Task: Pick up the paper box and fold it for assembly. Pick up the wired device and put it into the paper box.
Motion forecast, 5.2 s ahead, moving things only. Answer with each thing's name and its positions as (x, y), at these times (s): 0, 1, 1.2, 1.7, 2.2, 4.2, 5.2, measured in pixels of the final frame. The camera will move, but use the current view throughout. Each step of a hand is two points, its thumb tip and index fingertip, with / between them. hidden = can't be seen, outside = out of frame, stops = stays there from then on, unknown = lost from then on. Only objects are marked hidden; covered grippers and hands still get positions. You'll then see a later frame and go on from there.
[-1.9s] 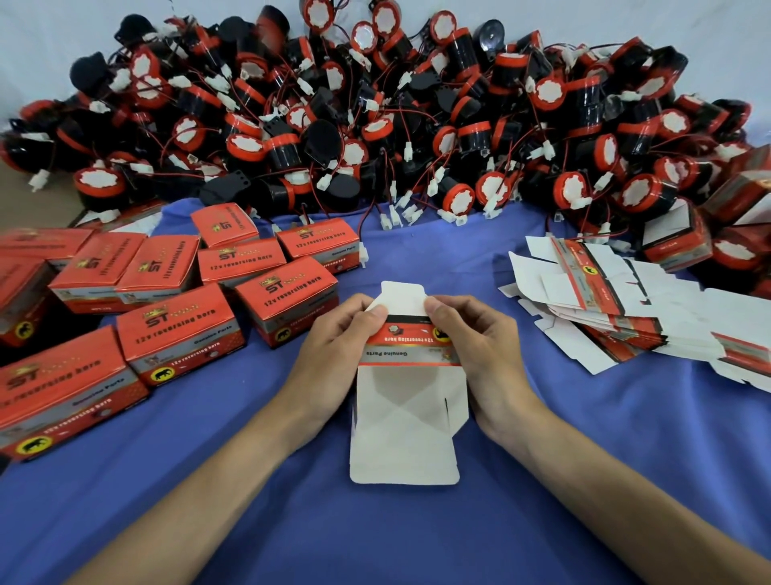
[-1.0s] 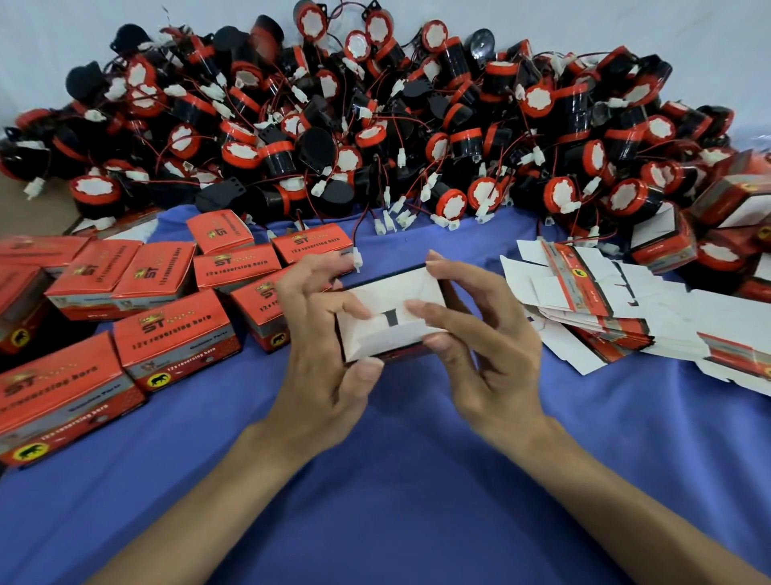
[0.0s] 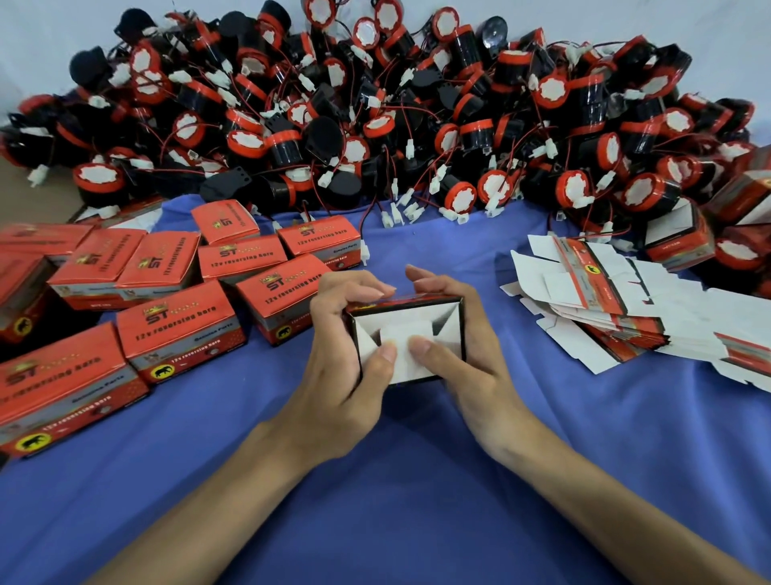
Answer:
red paper box: (407, 339) (417, 300) (421, 312) (422, 313) (406, 295) (393, 293) (384, 294)
left hand: (388, 336)/(385, 289) (382, 298)/(373, 254) (393, 298)/(394, 255) (378, 292)/(378, 246) (407, 312)/(361, 242) (390, 310)/(353, 248) (372, 326)/(381, 311)
right hand: (412, 344)/(414, 286) (392, 347)/(454, 246) (382, 348)/(441, 248) (398, 345)/(381, 297) (455, 186)/(440, 185) (409, 221)/(399, 235) (322, 342)/(308, 325)

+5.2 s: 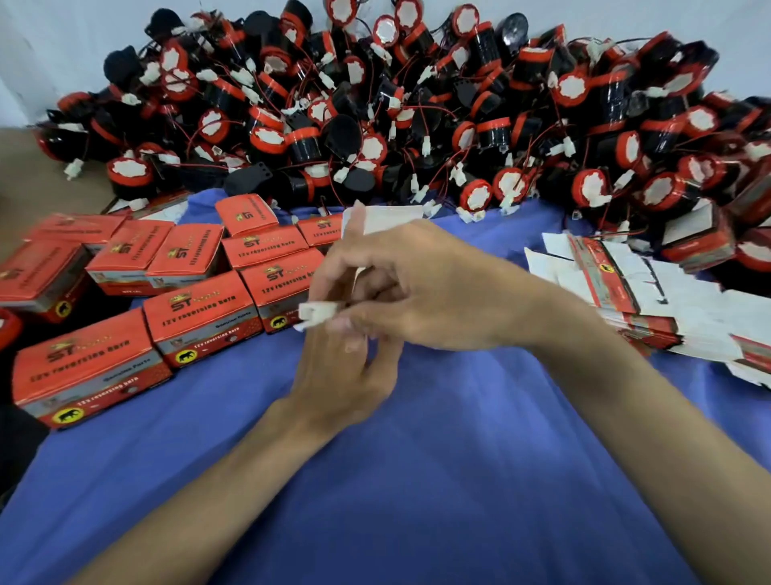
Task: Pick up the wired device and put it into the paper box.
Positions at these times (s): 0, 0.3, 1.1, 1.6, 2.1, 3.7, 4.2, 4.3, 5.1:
black and red wired horn: hidden (417, 349) (410, 340) (362, 266) (360, 262) (328, 258) (353, 259) stops
left hand: (387, 316)/(395, 303) (439, 339)/(400, 268) (439, 343)/(415, 322) (379, 294)/(323, 249) (369, 287)/(350, 234) unknown
right hand: (340, 328)/(327, 312) (309, 233)/(310, 236) (327, 165)/(345, 204) (395, 193)/(394, 220) (421, 191)/(396, 190) (312, 270)/(311, 207) (312, 270)/(316, 219) (318, 268)/(321, 226) (332, 296)/(315, 186)

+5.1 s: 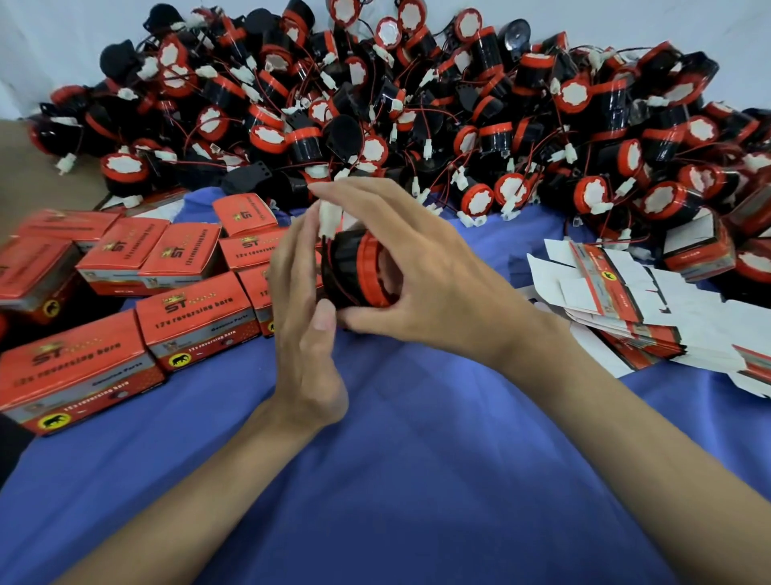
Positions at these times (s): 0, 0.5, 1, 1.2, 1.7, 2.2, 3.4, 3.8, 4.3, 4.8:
red paper box: hidden hidden (394, 296) (411, 304) (411, 301) (412, 285) (406, 286) stops
black and red wired horn: (359, 268) (362, 273) (399, 235) (403, 245) (408, 264) (402, 275) (405, 281) stops
left hand: (322, 284)/(307, 214) (314, 277)/(319, 218) (385, 302)/(379, 258) (387, 313)/(379, 272) (378, 316)/(371, 273) (371, 321)/(369, 299) (371, 312)/(364, 291) (379, 297)/(362, 297) (378, 301)/(371, 291) (377, 300)/(378, 296)
right hand: (334, 301)/(318, 187) (326, 302)/(324, 201) (364, 264)/(377, 183) (372, 275)/(376, 199) (381, 298)/(376, 226) (380, 293)/(387, 264) (397, 290)/(382, 276) (404, 284)/(388, 277) (408, 283)/(397, 288) (411, 297)/(415, 296)

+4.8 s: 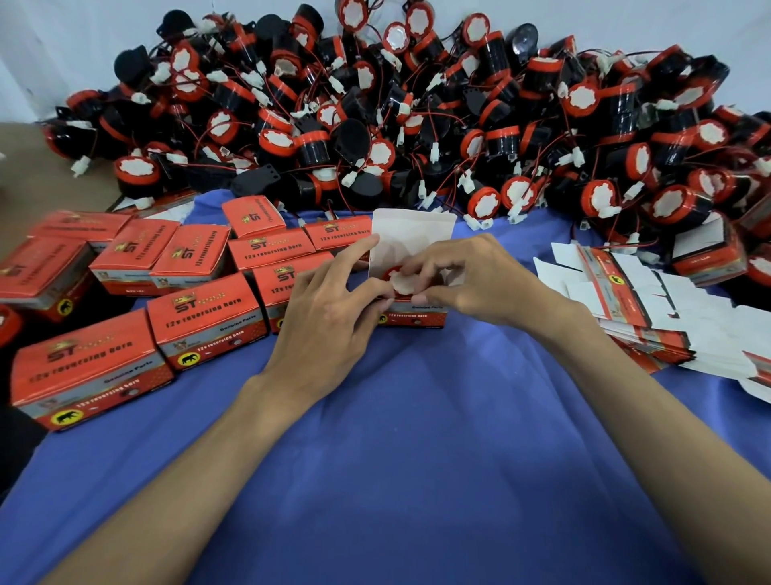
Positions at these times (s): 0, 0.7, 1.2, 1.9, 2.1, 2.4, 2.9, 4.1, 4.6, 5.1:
red paper box: (410, 291) (408, 292) (407, 289) (402, 298) (402, 297) (408, 298) (405, 302) (411, 308) stops
left hand: (382, 302)/(383, 297) (388, 302)/(384, 300) (384, 302)/(384, 295) (397, 304)/(388, 307) (396, 305)/(385, 311) (399, 313)/(395, 308) (401, 314)/(401, 291) (394, 301)/(397, 270) (388, 302)/(396, 279) (391, 303)/(399, 280)
right hand: (417, 299)/(421, 298) (416, 307)/(430, 298) (415, 304)/(426, 298) (411, 309)/(421, 315) (409, 309)/(418, 314) (415, 308)/(448, 253) (432, 299)/(430, 293) (434, 294)/(431, 270) (441, 298)/(443, 276) (443, 293)/(444, 278)

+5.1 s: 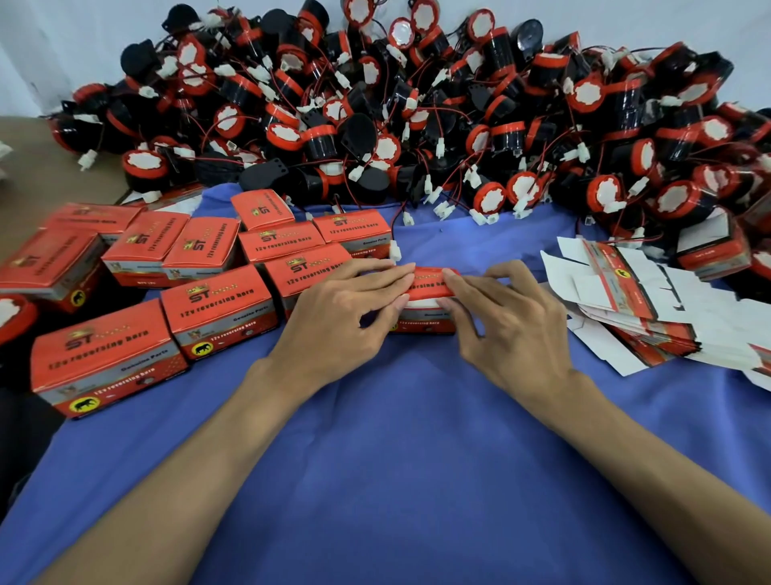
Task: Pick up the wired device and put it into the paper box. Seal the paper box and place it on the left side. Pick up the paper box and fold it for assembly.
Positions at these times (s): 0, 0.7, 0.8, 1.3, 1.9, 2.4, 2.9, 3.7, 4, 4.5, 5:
red paper box: (425, 300) (420, 300) (421, 302) (428, 310) (270, 235) stops
red paper box: (618, 280) (618, 280) (618, 280) (618, 280) (618, 280) (628, 281) (420, 245) (460, 287) (435, 280) (419, 313) (433, 310)
left hand: (402, 294)/(409, 272) (403, 306)/(419, 276) (403, 306)/(418, 279) (436, 328)/(422, 280) (338, 273)/(367, 251) (361, 282)/(378, 252) (407, 270)/(416, 260) (414, 297)/(413, 291) (415, 284)/(406, 302) (410, 267)/(427, 292) (415, 281)/(389, 305)
right hand: (454, 284)/(454, 270) (442, 308)/(438, 285) (443, 310)/(438, 288) (480, 281)/(462, 283) (472, 305)/(506, 300) (499, 292)/(560, 255) (397, 358)/(372, 312) (505, 272)/(489, 270) (471, 303)/(469, 237) (478, 293)/(466, 232) (483, 313)/(459, 260)

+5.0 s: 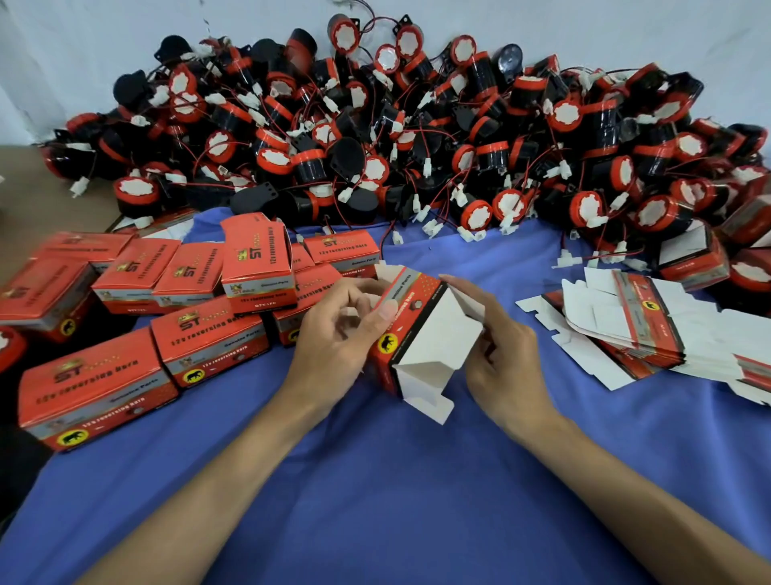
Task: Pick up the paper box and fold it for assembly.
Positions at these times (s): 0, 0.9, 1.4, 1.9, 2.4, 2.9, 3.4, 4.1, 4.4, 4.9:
left hand: (401, 303)/(378, 327) (435, 345)/(413, 290) (392, 320)/(393, 300) (388, 331)/(402, 305) (367, 311)/(380, 307) (432, 337)/(415, 300) (405, 320)/(415, 273) (406, 331)/(413, 287) (404, 337)/(417, 281) (422, 345)/(421, 295)
right hand: (470, 331)/(443, 281) (458, 342)/(436, 270) (446, 333)/(419, 288) (476, 314)/(453, 287) (469, 306)/(445, 276) (461, 312)/(428, 287) (434, 327)/(414, 276) (420, 357)/(428, 269) (426, 345)/(420, 284) (439, 341)/(422, 282)

